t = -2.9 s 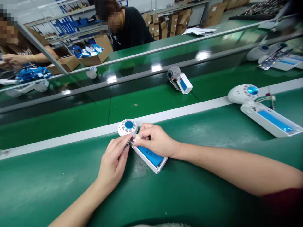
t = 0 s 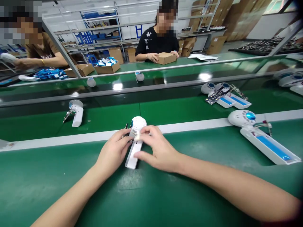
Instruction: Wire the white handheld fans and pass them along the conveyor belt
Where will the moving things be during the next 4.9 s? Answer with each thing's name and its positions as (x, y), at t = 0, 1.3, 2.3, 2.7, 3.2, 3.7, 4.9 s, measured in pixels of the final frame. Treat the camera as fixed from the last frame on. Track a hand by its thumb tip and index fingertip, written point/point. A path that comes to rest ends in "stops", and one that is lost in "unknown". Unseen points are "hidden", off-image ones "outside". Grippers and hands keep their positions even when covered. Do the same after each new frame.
white handheld fan: (135, 144) (142, 148) (146, 154) (39, 115) stops
white handheld fan: (218, 95) (218, 95) (218, 95) (218, 95) (218, 95) (151, 109) (146, 151)
white handheld fan: (234, 96) (234, 96) (234, 96) (234, 96) (180, 97) (165, 104) (228, 129)
left hand: (129, 142)/(133, 137) (133, 147)/(140, 135) (139, 155)/(149, 142) (92, 120)/(88, 104) (126, 135)/(126, 125) (146, 120)/(142, 103) (130, 144)/(136, 137)
right hand: (136, 155)/(136, 142) (142, 141)/(141, 148) (145, 145)/(149, 154) (175, 107)/(186, 92) (162, 109)/(166, 101) (164, 120)/(163, 108) (144, 146)/(143, 148)

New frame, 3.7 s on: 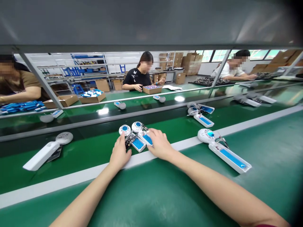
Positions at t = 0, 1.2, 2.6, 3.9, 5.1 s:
white handheld fan: (132, 139) (119, 192) (125, 192) (136, 184) (140, 186)
white handheld fan: (143, 134) (197, 148) stops
left hand: (130, 148)/(125, 131) (113, 181)/(118, 171) (118, 186)/(128, 169) (118, 182)/(125, 169) (117, 190)/(127, 173)
right hand: (147, 146)/(145, 134) (128, 181)/(127, 183) (124, 181)/(124, 190) (127, 181)/(125, 185) (130, 178)/(128, 187)

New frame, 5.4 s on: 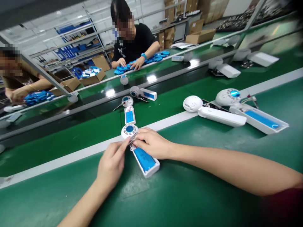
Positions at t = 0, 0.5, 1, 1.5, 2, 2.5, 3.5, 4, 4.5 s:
white handheld fan: (140, 151) outside stops
white handheld fan: (129, 111) (115, 111) (136, 150) (131, 154) (127, 154) (121, 154) (116, 158) (85, 106) (85, 106)
white handheld fan: (143, 93) (143, 93) (143, 93) (143, 93) (143, 93) (143, 93) (143, 93) (75, 116) (111, 151)
left hand: (122, 151)/(129, 137) (101, 125)/(92, 113) (117, 149)/(117, 133) (125, 155)/(132, 151) (126, 154)/(129, 152) (119, 148)/(122, 138) (127, 158)/(129, 144) (89, 113)/(84, 113) (129, 168)/(122, 151)
right hand: (136, 142)/(136, 146) (115, 126)/(122, 107) (140, 144)/(137, 145) (135, 152)/(135, 153) (134, 155)/(132, 153) (127, 144)/(127, 149) (132, 145)/(136, 152) (119, 113)/(118, 106) (118, 147)/(120, 137)

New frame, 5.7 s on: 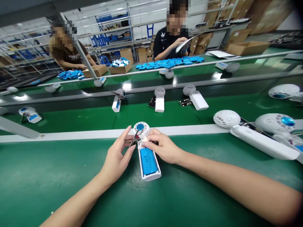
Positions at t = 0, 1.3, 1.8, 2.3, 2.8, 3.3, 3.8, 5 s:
white handheld fan: (147, 153) (34, 119) stops
white handheld fan: (160, 99) (160, 99) (123, 102) (66, 166) stops
white handheld fan: (196, 97) (172, 97) (170, 102) (160, 139) (154, 138) (161, 148) (155, 153) (143, 161)
left hand: (134, 147)/(136, 133) (99, 104)/(101, 96) (119, 114)/(118, 103) (108, 170)/(108, 153) (153, 138)/(149, 140) (142, 139)/(148, 135) (132, 147)/(143, 140) (131, 156)/(137, 153)
right hand: (144, 144)/(145, 149) (163, 108)/(169, 97) (174, 102)/(165, 106) (166, 137)/(166, 136) (158, 149)/(151, 136) (167, 146)/(159, 142) (162, 150)/(152, 145) (152, 159)/(143, 156)

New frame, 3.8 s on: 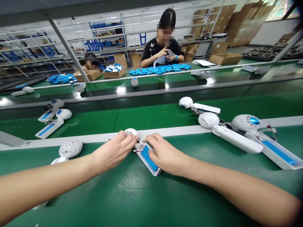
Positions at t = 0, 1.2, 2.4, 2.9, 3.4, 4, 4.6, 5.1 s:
white handheld fan: (144, 153) (131, 161) (135, 156) (139, 157) (142, 155) (144, 154) (146, 153) (148, 154)
left hand: (125, 150)/(135, 143) (124, 158)/(129, 155) (128, 154)/(134, 143) (128, 156)/(135, 144) (128, 157)/(135, 144) (128, 156)/(135, 143) (128, 157)/(135, 144) (130, 162)/(136, 146)
right hand: (152, 151)/(144, 147) (144, 160)/(135, 157) (136, 152)/(136, 155) (136, 152)/(136, 156) (137, 150)/(139, 155) (137, 151)/(139, 157) (137, 151)/(140, 156) (138, 151)/(143, 157)

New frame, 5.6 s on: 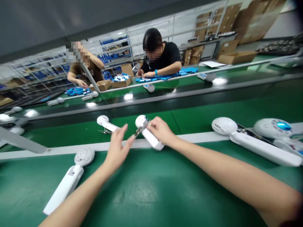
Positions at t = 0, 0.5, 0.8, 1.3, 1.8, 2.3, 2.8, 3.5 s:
white handheld fan: (150, 133) (140, 109) stops
white handheld fan: (108, 125) (128, 140) (144, 154) (146, 151) (137, 155) (146, 167) (147, 170) (149, 169)
right hand: (149, 126)/(151, 130) (150, 134)/(151, 127) (150, 146)/(144, 145) (132, 185)/(131, 162) (141, 157)/(140, 143) (155, 167)/(143, 149) (148, 170)/(144, 171) (143, 162)/(145, 168)

